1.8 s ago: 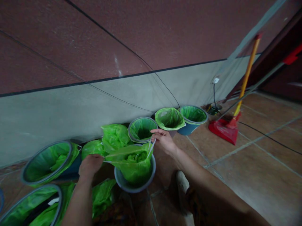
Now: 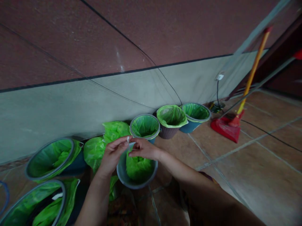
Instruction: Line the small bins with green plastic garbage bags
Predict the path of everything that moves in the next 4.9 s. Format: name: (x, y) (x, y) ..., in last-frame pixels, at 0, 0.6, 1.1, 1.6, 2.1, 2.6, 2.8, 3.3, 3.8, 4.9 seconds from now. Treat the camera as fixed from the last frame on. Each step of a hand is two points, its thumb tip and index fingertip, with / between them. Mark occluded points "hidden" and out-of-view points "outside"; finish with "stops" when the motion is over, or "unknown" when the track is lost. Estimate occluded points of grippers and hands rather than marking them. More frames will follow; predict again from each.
left hand: (129, 143)/(130, 138) (142, 148)/(145, 149) (139, 149)/(140, 154) (146, 151)/(143, 159) (139, 151)/(140, 150) (139, 151)/(144, 149) (138, 148)/(142, 147) (140, 145)/(143, 146) (136, 144)/(138, 145) (134, 152)/(133, 158)
right hand: (128, 155)/(127, 147) (139, 132)/(139, 137) (138, 142)/(133, 139) (141, 137)/(143, 130) (146, 162)/(151, 166) (142, 152)/(140, 153) (139, 152)/(137, 151) (145, 142)/(144, 143) (151, 137)/(154, 138) (150, 149)/(149, 152)

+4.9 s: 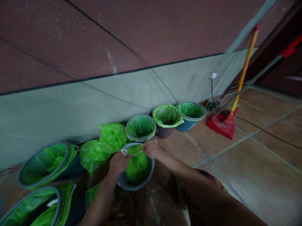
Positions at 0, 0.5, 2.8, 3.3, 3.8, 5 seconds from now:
filled green drawstring garbage bag: (137, 167) (138, 167) (137, 166) (138, 169) (134, 167) (83, 152)
left hand: (129, 154)/(129, 160) (141, 155)/(140, 154) (129, 155)/(130, 159) (137, 166)/(136, 159) (134, 153)/(135, 153) (78, 149)/(79, 146)
right hand: (146, 150)/(144, 153) (137, 153)/(136, 154) (143, 149)/(144, 151) (142, 160)/(138, 152) (135, 171)/(131, 149) unknown

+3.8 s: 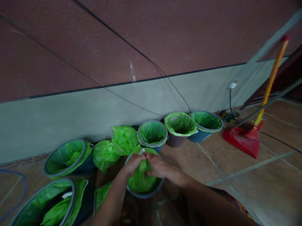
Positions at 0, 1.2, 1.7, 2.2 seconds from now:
filled green drawstring garbage bag: (143, 173) (98, 151) (101, 151) (101, 151)
left hand: (146, 158)/(147, 158) (98, 146)/(98, 144) unknown

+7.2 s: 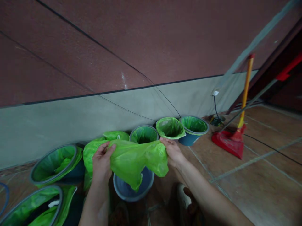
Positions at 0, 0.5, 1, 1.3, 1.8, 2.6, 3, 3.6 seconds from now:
empty green plastic garbage bag: (137, 160) (146, 166) (150, 166) (149, 165) (150, 169) (151, 169) (155, 162) (150, 159)
left hand: (117, 145)/(111, 144) (122, 146)/(118, 142) (143, 147)/(143, 152) (139, 145)/(140, 150) (142, 147)/(144, 153) (144, 153)/(141, 156) (141, 172)/(141, 165) (117, 152)/(115, 153)

